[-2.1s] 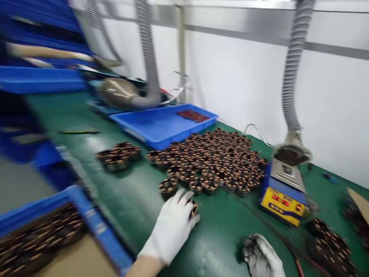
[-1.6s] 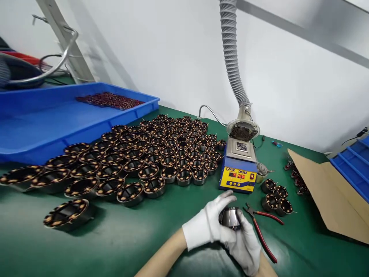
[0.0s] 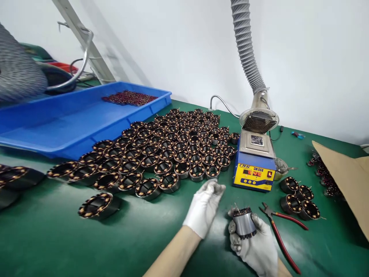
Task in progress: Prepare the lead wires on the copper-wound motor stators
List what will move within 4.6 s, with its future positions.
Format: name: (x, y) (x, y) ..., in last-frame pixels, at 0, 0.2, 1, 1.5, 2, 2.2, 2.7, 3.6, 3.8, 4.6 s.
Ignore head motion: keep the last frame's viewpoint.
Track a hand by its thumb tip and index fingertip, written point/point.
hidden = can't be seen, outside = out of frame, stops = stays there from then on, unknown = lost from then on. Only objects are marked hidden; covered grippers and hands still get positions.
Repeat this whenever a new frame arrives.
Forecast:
copper-wound motor stator: (244, 223) (244, 223) (233, 223) (231, 225) (233, 227) (233, 225) stops
left hand: (222, 188)/(221, 184) (235, 207)/(235, 202) (219, 192)/(219, 186) (234, 202)/(231, 191) (239, 213)/(234, 194) (239, 207)/(235, 202) (231, 213)/(232, 214) (225, 205)/(226, 196) (225, 208)/(227, 202) (225, 202)/(228, 201)
right hand: (252, 214)/(233, 215) (251, 213)/(234, 218) (222, 230)/(233, 221) (223, 231)/(230, 216) (221, 229)/(230, 219) (222, 229)/(231, 223) (225, 230)/(237, 209) stops

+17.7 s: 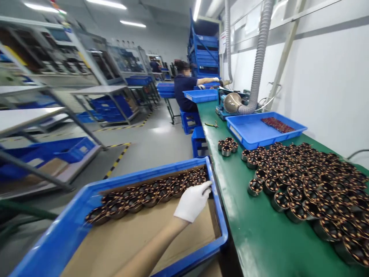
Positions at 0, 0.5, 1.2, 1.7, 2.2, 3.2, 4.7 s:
copper-wound motor stator: (255, 187) (267, 231) outside outside outside outside outside
left hand: (209, 191)/(214, 186) (272, 243)/(275, 232) outside outside outside outside outside

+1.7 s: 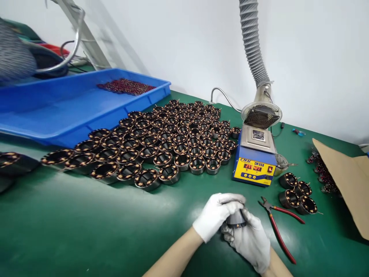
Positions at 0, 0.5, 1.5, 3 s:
left hand: (243, 208)/(246, 203) (239, 199)/(240, 196) (240, 205)/(238, 199) (232, 199)/(229, 197)
right hand: (243, 210)/(234, 212) (239, 211)/(231, 210) (242, 212)/(233, 207) (220, 219)/(229, 209)

